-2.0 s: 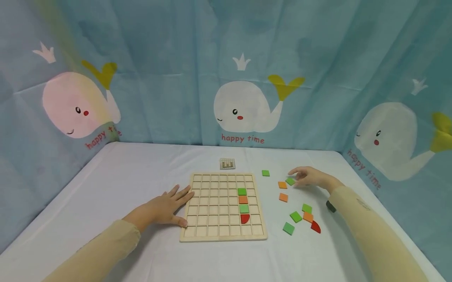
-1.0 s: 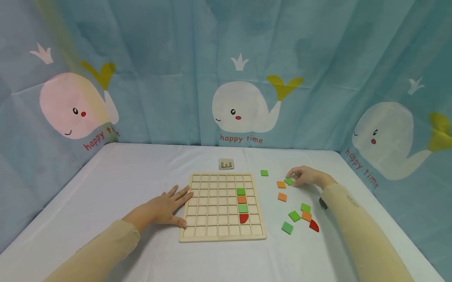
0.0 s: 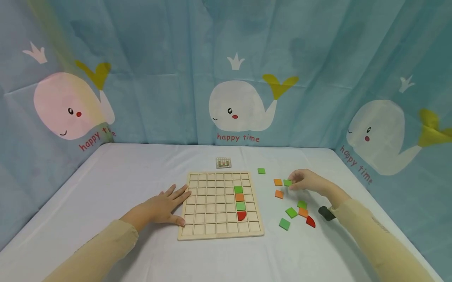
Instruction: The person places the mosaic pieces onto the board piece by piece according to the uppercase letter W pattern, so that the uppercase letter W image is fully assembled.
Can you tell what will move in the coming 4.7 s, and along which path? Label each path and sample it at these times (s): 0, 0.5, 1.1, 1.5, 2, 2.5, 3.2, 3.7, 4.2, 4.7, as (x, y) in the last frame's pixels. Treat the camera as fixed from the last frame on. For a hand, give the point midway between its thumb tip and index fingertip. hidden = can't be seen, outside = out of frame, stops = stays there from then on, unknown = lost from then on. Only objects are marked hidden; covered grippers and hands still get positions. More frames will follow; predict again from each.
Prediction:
green square tile: (287, 183) (281, 188) (266, 197) (257, 203) (245, 211) (236, 215) (232, 217) stops
right hand: (285, 187) (278, 193) (263, 201) (253, 208) (241, 216) (231, 221) (228, 222) (234, 215) (252, 199) (266, 184)

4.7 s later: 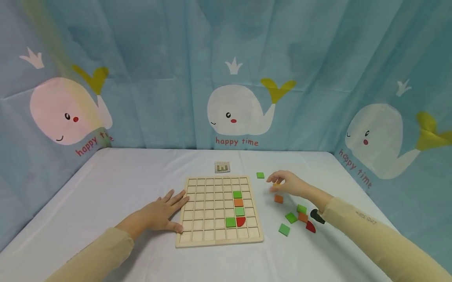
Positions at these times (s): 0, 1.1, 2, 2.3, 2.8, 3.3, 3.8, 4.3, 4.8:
bright orange square tile: (277, 186) (277, 186) (276, 182) (273, 184) (264, 189) (255, 194) (244, 200) (233, 200) (223, 200)
right hand: (265, 188) (273, 189) (270, 185) (268, 187) (259, 191) (250, 197) (239, 204) (227, 203) (217, 204)

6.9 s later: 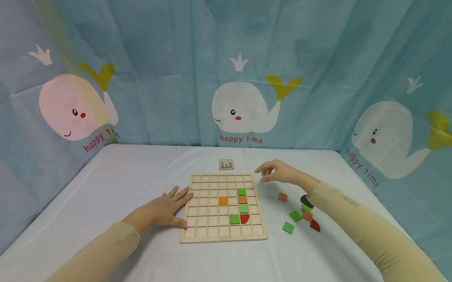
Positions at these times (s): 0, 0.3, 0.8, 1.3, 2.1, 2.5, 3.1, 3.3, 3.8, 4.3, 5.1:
green square tile: (263, 173) (263, 173) (263, 173) (265, 172) (265, 173) (268, 176) (261, 181) (258, 184) (247, 195) (238, 201) (229, 207)
right hand: (254, 178) (259, 172) (262, 171) (261, 175) (262, 176) (264, 179) (258, 184) (255, 187) (242, 199) (234, 205) (224, 212)

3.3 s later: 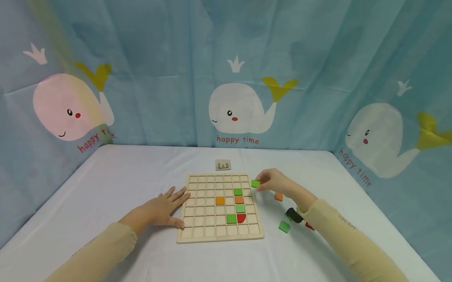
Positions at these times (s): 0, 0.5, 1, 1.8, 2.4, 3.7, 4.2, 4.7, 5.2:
green square tile: (255, 183) (244, 195) (236, 200) (226, 206) (221, 209) stops
right hand: (252, 186) (239, 198) (231, 205) (221, 211) (217, 214) (222, 206) (242, 191) (262, 183) (276, 182)

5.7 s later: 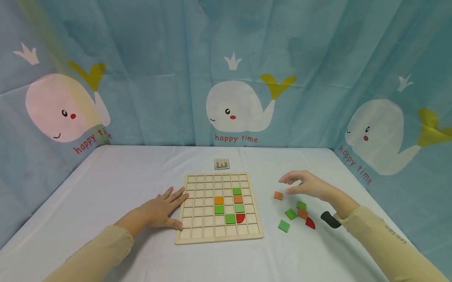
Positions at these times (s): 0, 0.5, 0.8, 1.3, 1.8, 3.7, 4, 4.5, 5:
salmon orange square tile: (278, 195) (278, 195) (278, 195) (278, 196) (278, 195) (250, 199) (243, 203) (230, 214) (223, 219)
right hand: (279, 188) (277, 194) (275, 195) (274, 200) (273, 199) (245, 203) (238, 208) (226, 219) (219, 225)

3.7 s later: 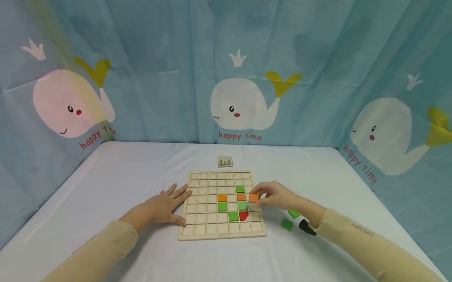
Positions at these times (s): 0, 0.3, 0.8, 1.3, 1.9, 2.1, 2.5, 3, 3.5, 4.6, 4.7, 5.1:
salmon orange square tile: (254, 197) (246, 201) (233, 212) (226, 217) (224, 216) stops
right hand: (249, 201) (241, 206) (229, 217) (222, 223) (220, 222) (220, 222) (219, 222) (233, 212) (260, 201) (290, 213) stops

